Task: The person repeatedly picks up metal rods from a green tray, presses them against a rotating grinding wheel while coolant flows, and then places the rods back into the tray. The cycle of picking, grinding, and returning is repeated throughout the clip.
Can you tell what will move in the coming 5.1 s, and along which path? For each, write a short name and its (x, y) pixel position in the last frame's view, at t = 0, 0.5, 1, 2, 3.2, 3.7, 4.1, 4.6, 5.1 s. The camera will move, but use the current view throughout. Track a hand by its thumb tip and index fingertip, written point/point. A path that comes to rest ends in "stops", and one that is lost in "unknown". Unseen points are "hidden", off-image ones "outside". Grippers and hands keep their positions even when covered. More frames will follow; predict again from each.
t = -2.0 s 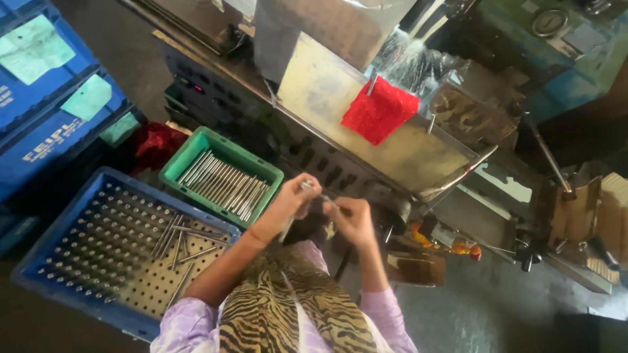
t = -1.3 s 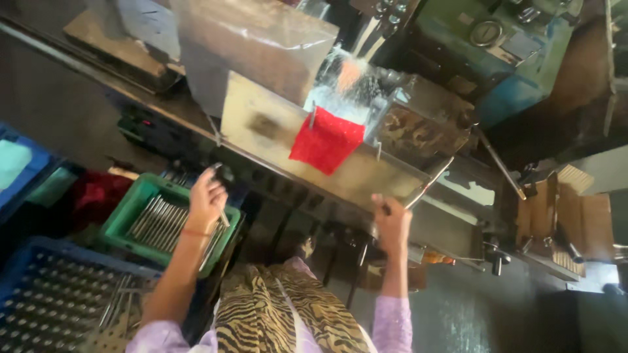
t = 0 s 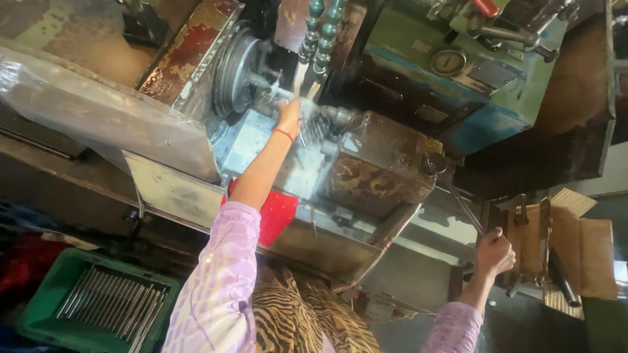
steel rod: (298, 131) (300, 134) (300, 134) (298, 130) (303, 104) (300, 112) (296, 102) stops
steel rod: (297, 100) (297, 100) (297, 100) (297, 100) (299, 108) (296, 113) (292, 106) stops
left hand: (300, 95)/(296, 97) (298, 96)/(294, 97) (297, 95)/(293, 96) (294, 92)/(288, 90) (306, 94)/(291, 87) (298, 94)/(289, 91) (297, 89)/(281, 85) (297, 87)/(276, 82) (291, 73)/(273, 76)
right hand: (500, 224)/(495, 235) (502, 224)/(494, 236) (502, 224)/(496, 236) (500, 226)/(495, 237) (504, 225)/(492, 238) (504, 224)/(495, 236) (506, 223)/(496, 235) (491, 231)/(488, 238) (510, 261)/(502, 257)

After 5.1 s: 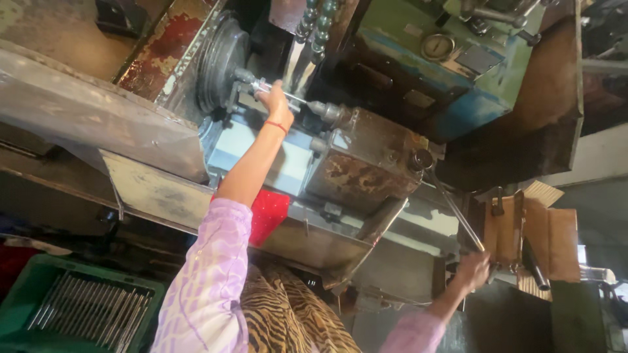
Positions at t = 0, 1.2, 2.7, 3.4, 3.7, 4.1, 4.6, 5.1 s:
long steel tailstock lever: (455, 211) (443, 239) stops
steel rod: (285, 94) (246, 131) hidden hidden hidden hidden hidden hidden
steel rod: (279, 99) (94, 315) outside outside outside outside outside outside
ring-shaped metal driving clamp: (257, 92) (71, 303) outside outside outside outside outside outside
small metal snap gauge: hidden (275, 240) outside outside outside outside outside outside
left hand: (278, 68)/(260, 71) (48, 300)/(61, 289) outside outside outside outside outside outside
right hand: (491, 250)/(484, 247) (291, 214)/(298, 214) outside outside outside (127, 351)/outside outside outside

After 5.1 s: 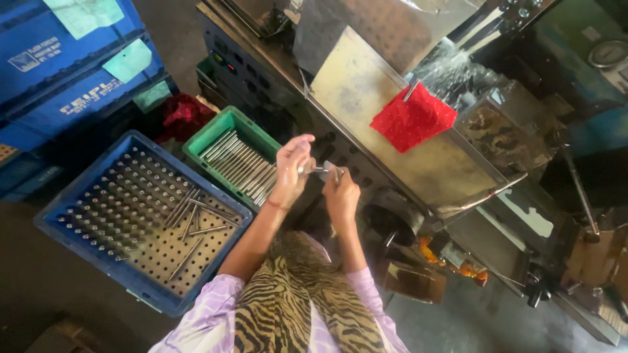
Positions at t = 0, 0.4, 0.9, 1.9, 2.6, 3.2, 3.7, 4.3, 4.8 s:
steel rod: (315, 170) (314, 169) (316, 172) (295, 169) (288, 174) (271, 150) (252, 152) (231, 153) (231, 153)
steel rod: hidden hidden hidden hidden hidden hidden (207, 202) (251, 190) (317, 173)
ring-shaped metal driving clamp: (301, 170) (303, 171) (306, 172) (298, 146) (288, 170) (269, 141) (335, 163) (313, 177) (324, 167)
small metal snap gauge: (331, 172) (332, 173) (329, 174) (477, 140) (469, 143) stops
left hand: (304, 144)/(310, 139) (317, 167)/(318, 164) (313, 151)/(313, 145) (314, 142)/(304, 155) (303, 157)/(288, 167) (279, 148)/(279, 147) (230, 194)/(229, 194) (255, 193)/(254, 181) (331, 173)/(327, 157)
right hand: (333, 170)/(332, 175) (333, 166)/(332, 180) (332, 172)/(329, 177) (471, 132)/(477, 138) (317, 160)/(309, 166) (286, 144)/(288, 140) (349, 176)/(352, 173) (328, 187)/(329, 181) (350, 179)/(345, 175)

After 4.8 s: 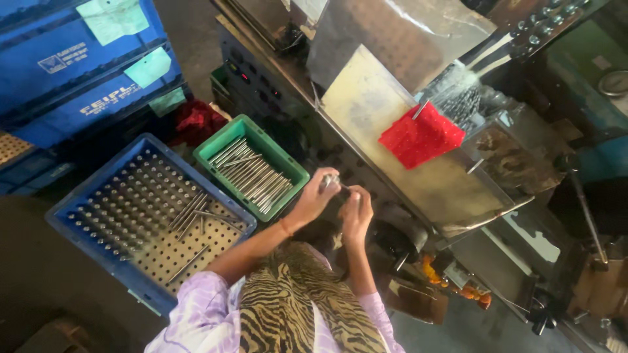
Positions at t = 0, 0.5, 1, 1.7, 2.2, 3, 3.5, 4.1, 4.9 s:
steel rod: hidden hidden (465, 71) (465, 71) (457, 83) (458, 66) (529, 48) (360, 123) (269, 163)
steel rod: (324, 186) (362, 168) (448, 155) (467, 99) (460, 93) (473, 71) (471, 67) (471, 67) hidden
ring-shaped metal driving clamp: hidden hidden hidden (457, 57) (455, 64) (448, 56) (535, 38) (362, 122) (270, 158)
ring-shaped metal driving clamp: (331, 181) (365, 166) (449, 154) (464, 75) (455, 71) (459, 58) (508, 36) hidden hidden
left hand: (337, 187)/(334, 171) (380, 172)/(375, 170) (469, 164)/(461, 158) (486, 79)/(479, 76) (465, 72)/(457, 67) (470, 62)/(461, 61) (535, 58)/(525, 66) (371, 128)/(358, 119) (285, 144)/(282, 154)
right hand: (356, 194)/(351, 190) (382, 188)/(383, 189) (459, 180)/(454, 177) (602, 221)/(598, 240) (610, 228)/(596, 243) (600, 240)/(589, 250) (482, 270)/(471, 263) (426, 217)/(421, 211) (309, 151)/(299, 149)

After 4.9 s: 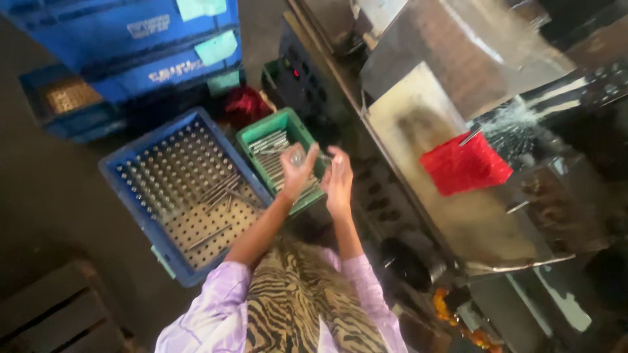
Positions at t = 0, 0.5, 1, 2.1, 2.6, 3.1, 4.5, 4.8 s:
steel rod: (296, 162) (312, 169) (281, 167) stops
steel rod: (208, 237) (208, 237) (208, 237) (318, 184) (314, 199) (298, 209) (324, 214) (319, 202)
ring-shaped metal driving clamp: (298, 157) (330, 132) (364, 187) (331, 175) (323, 196) (323, 186) (344, 193) (347, 181)
left hand: (316, 147)/(311, 156) (323, 164)/(316, 167) (254, 192)/(254, 193) (325, 182)/(325, 177) (327, 211)/(332, 196) (332, 193)/(331, 193) (356, 201)/(352, 196) (345, 177)/(345, 176)
right hand: (339, 159)/(329, 154) (345, 148)/(345, 144) (379, 203)/(380, 200) (352, 188)/(349, 183) (348, 190)/(338, 199) (342, 200)/(347, 198) (362, 223)/(358, 224) (365, 206)/(372, 212)

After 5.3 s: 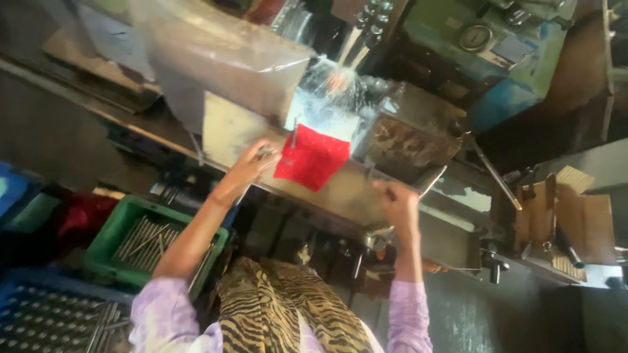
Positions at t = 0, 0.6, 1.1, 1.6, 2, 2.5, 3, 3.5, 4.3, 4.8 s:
long steel tailstock lever: (496, 175) (489, 166) (488, 166) (487, 165) (487, 165) (488, 166) (488, 166) (485, 169) (489, 166) (489, 165)
steel rod: (249, 182) (345, 99) (340, 101) (340, 101) (339, 102) (338, 102) (338, 100) (339, 94) (356, 70) (340, 73)
ring-shaped metal driving clamp: (265, 151) hidden hidden hidden hidden hidden hidden hidden (337, 53) (319, 64)
ring-shaped metal driving clamp: hidden (324, 60) (324, 60) (324, 60) (324, 60) (324, 60) (324, 60) (324, 60) (337, 53) (320, 65)
left hand: (279, 154)/(276, 152) (347, 66)/(340, 67) (343, 67)/(335, 67) (341, 67)/(333, 66) (340, 68)/(331, 66) (339, 66)/(331, 65) (338, 66)/(331, 65) (339, 64)/(333, 60) (357, 61)/(345, 52) (341, 63)/(325, 57)
right hand: (381, 186)/(379, 182) (515, 174)/(516, 187) (520, 176)/(513, 192) (523, 177)/(511, 194) (523, 177)/(512, 193) (524, 177)/(512, 193) (524, 176)/(513, 192) (516, 181)/(509, 197) (524, 178)/(515, 192) (524, 177)/(514, 191)

